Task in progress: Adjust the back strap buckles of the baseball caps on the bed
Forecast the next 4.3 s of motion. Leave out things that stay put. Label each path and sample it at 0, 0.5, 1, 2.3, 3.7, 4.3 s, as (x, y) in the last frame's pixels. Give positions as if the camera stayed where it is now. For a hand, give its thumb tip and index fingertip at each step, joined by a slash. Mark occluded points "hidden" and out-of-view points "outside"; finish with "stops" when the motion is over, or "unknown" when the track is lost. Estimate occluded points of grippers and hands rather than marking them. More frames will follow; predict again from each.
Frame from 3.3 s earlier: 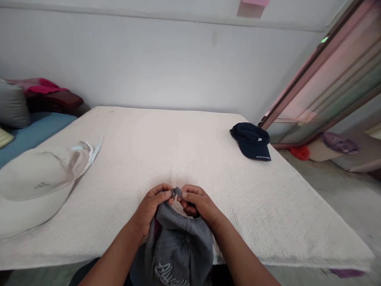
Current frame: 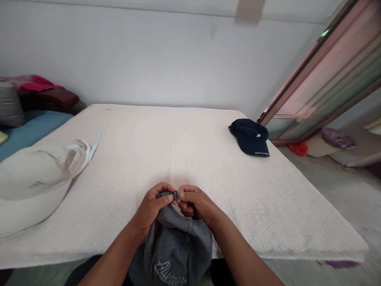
left hand: (174, 196)/(173, 191) (175, 194)/(173, 191) (175, 197)/(173, 197) (169, 200)/(166, 200) (179, 200)/(177, 200) (181, 203)/(180, 203)
right hand: (180, 196)/(182, 199) (178, 196)/(181, 201) (177, 193)/(181, 200) (172, 200)/(174, 195) (181, 197)/(183, 197) (181, 198)/(183, 198)

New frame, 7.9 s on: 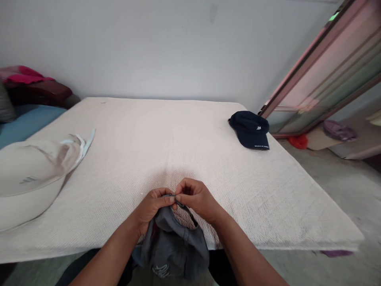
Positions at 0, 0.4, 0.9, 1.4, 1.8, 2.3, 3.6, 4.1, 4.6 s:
right hand: (176, 198)/(179, 195) (178, 200)/(179, 196) (179, 198)/(180, 198) (176, 199)/(178, 196) (179, 200)/(178, 197) (181, 202)/(177, 199) (179, 199)/(180, 195) (182, 206)/(179, 201) (180, 205)/(178, 200)

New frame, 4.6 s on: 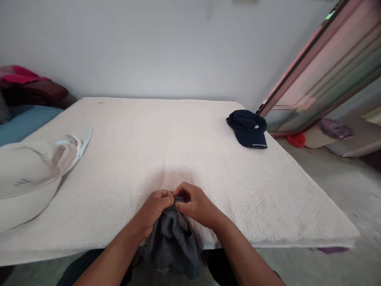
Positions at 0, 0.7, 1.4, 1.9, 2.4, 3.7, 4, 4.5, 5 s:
gray baseball cap with Always lettering: (172, 243) (172, 244) (171, 242) (172, 241) (172, 242) (189, 221) (174, 204) (160, 180) (188, 148)
left hand: (176, 203)/(170, 204) (173, 203)/(172, 204) (165, 199)/(162, 200) (172, 198)/(172, 201) (175, 197)/(174, 202) (171, 204)/(178, 195) (145, 177)/(149, 174) (123, 169)/(126, 158) (140, 169)/(147, 168)
right hand: (178, 205)/(176, 199) (175, 206)/(172, 201) (177, 204)/(175, 196) (178, 205)/(174, 195) (178, 202)/(177, 196) (202, 166)/(202, 163) (198, 168)/(196, 172) (200, 181)/(194, 176) (221, 147)/(215, 140)

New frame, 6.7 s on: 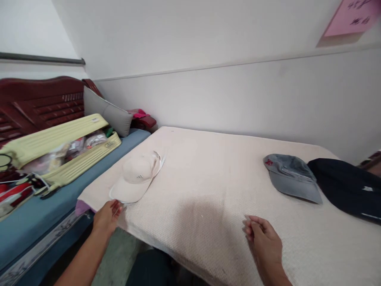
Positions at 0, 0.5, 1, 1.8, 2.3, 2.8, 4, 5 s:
beige baseball cap: (136, 174) (137, 175) (137, 176) (235, 217) (247, 246) (217, 249) (236, 269) (238, 273)
left hand: (116, 201)/(115, 200) (113, 193)/(111, 194) (115, 182)/(109, 185) (210, 230)/(207, 213) (233, 223)/(239, 215) (207, 208)/(210, 208) (232, 217)/(234, 216) (232, 218)/(237, 220)
right hand: (248, 219)/(249, 218) (247, 219)/(246, 216) (242, 216)/(240, 214) (268, 204)/(247, 204) unknown

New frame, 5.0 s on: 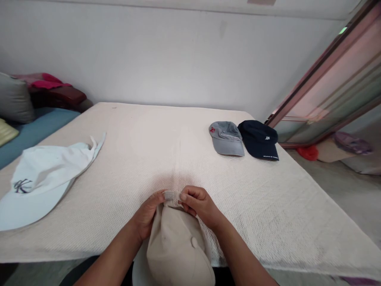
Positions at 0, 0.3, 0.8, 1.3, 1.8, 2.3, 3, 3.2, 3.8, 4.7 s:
left hand: (171, 196)/(176, 196) (173, 197)/(173, 199) (172, 197)/(173, 200) (176, 204)/(174, 202) stops
right hand: (180, 194)/(183, 205) (179, 197)/(182, 207) (178, 198)/(184, 208) (183, 202)/(189, 209) (183, 204)/(189, 210) (182, 201)/(182, 206) (184, 199)/(182, 200) (182, 200)/(182, 203) stops

